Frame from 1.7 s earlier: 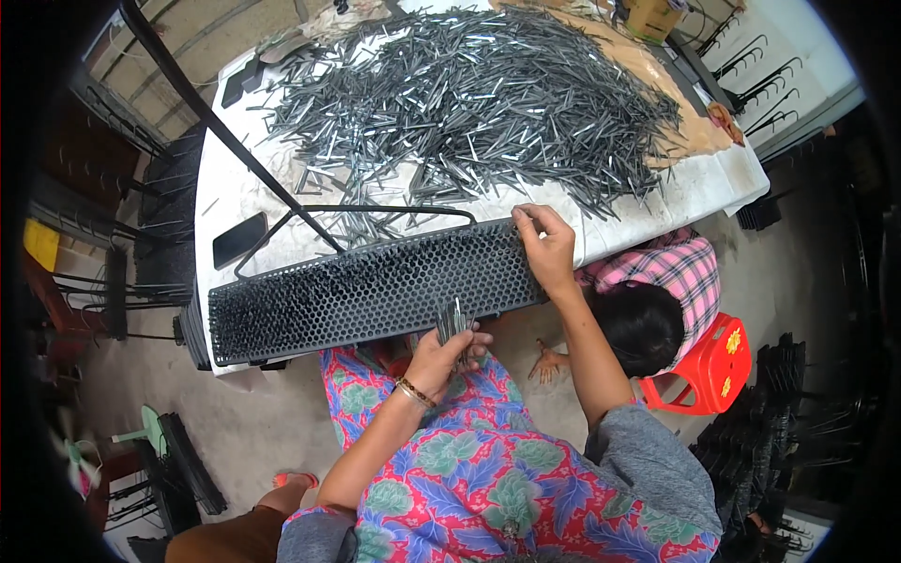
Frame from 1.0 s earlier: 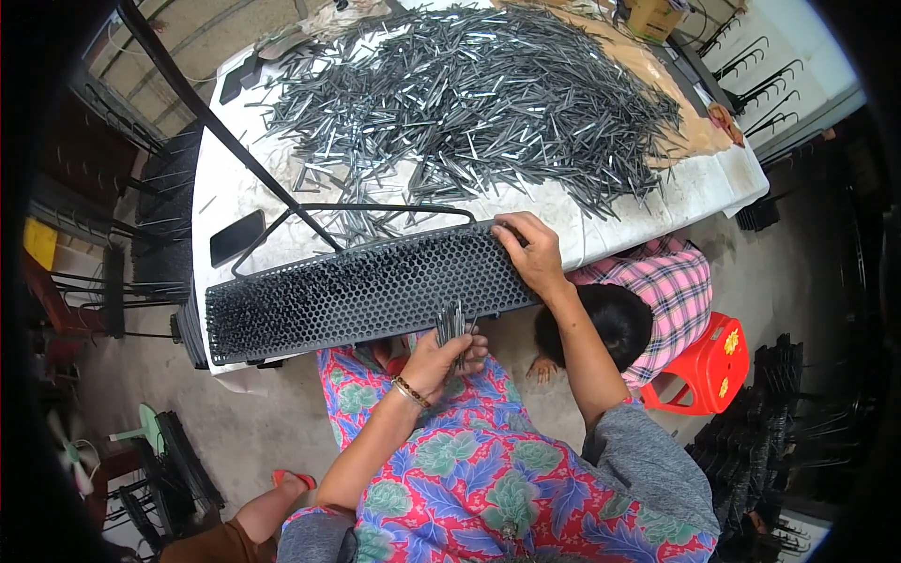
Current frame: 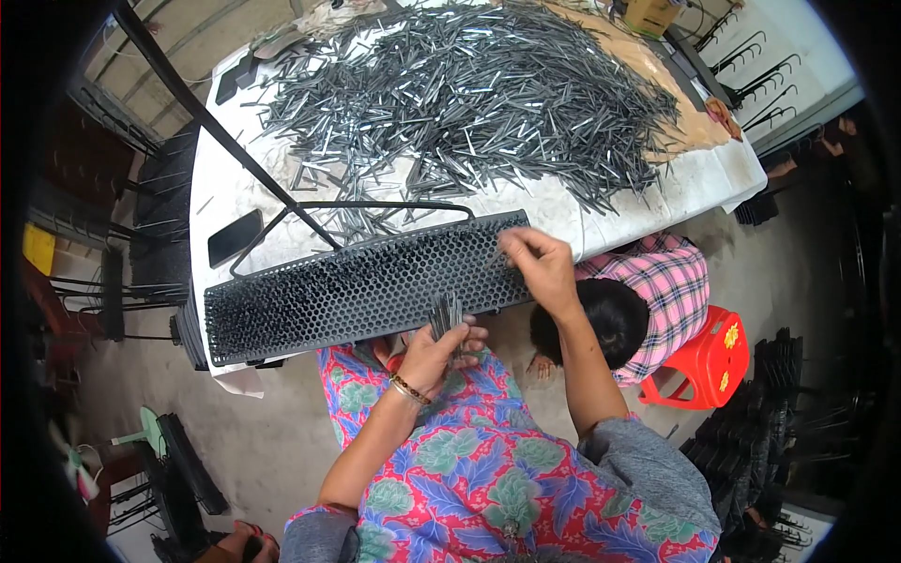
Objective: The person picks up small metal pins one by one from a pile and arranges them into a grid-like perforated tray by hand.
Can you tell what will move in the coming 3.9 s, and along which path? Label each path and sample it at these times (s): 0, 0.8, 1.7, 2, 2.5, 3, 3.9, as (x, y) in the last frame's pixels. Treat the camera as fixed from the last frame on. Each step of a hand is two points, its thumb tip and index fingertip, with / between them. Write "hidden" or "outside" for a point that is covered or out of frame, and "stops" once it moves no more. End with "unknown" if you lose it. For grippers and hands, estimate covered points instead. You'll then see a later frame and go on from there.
left hand: (463, 324)/(470, 320) (467, 331)/(475, 328) (460, 332)/(468, 325) (451, 334)/(455, 329) (453, 339)/(459, 335) (451, 334)/(457, 327) (446, 326)/(454, 319)
right hand: (503, 244)/(498, 243) (516, 214)/(518, 208) (459, 298)/(457, 298) (461, 260)/(458, 263) (455, 229)/(454, 222) (447, 236)/(448, 227) (461, 276)/(458, 278)

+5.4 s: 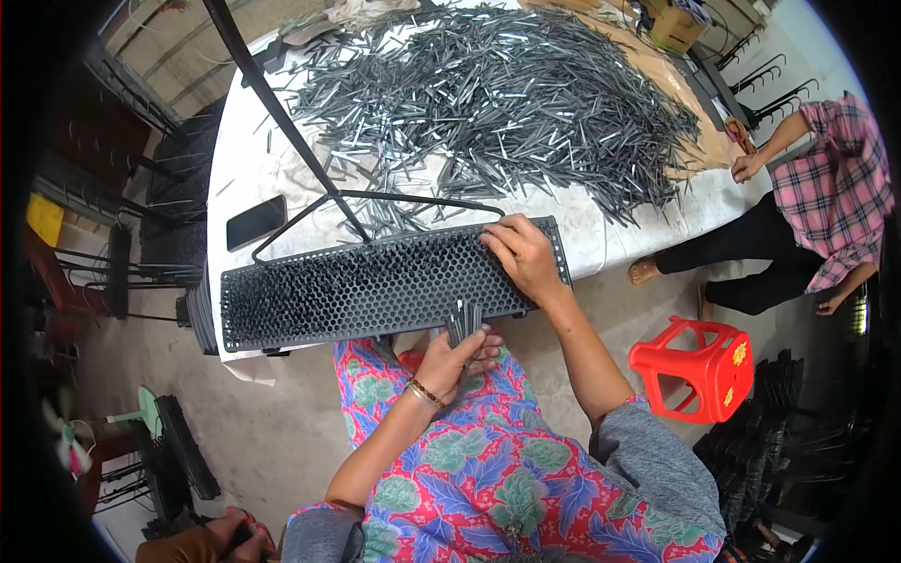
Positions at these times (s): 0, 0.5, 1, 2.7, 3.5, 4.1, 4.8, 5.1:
right hand: (490, 239)/(493, 229) (493, 265)/(495, 257) (496, 241)/(496, 231) (519, 225)/(518, 220) (521, 225)/(518, 213) (525, 228)/(521, 220) (494, 303)/(483, 294) (496, 304)/(487, 292)

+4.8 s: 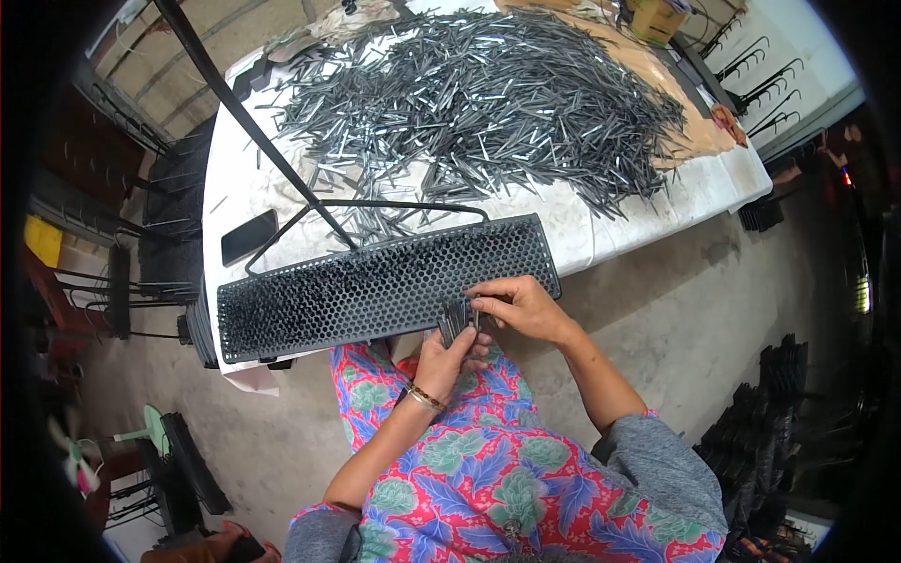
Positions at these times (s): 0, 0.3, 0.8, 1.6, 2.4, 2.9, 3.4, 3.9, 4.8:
bundle of thin metal pins: (456, 318) (460, 319) (460, 321) (461, 327) (473, 326) (470, 324) (469, 320) (464, 320) (464, 314)
left hand: (470, 329)/(478, 326) (471, 328)/(476, 323) (475, 328)/(481, 327) (474, 332)/(483, 332) (485, 338)/(493, 337) (482, 333)/(491, 331) (480, 331)/(488, 331) (476, 327)/(484, 326) (478, 322)/(480, 324)
right hand: (480, 304)/(470, 295) (482, 304)/(473, 293) (512, 241)/(503, 234) (497, 245)/(491, 235) (479, 305)/(476, 302) (477, 307)/(475, 303) (527, 222)/(527, 217) (523, 225)/(521, 219) (500, 292)/(494, 288)

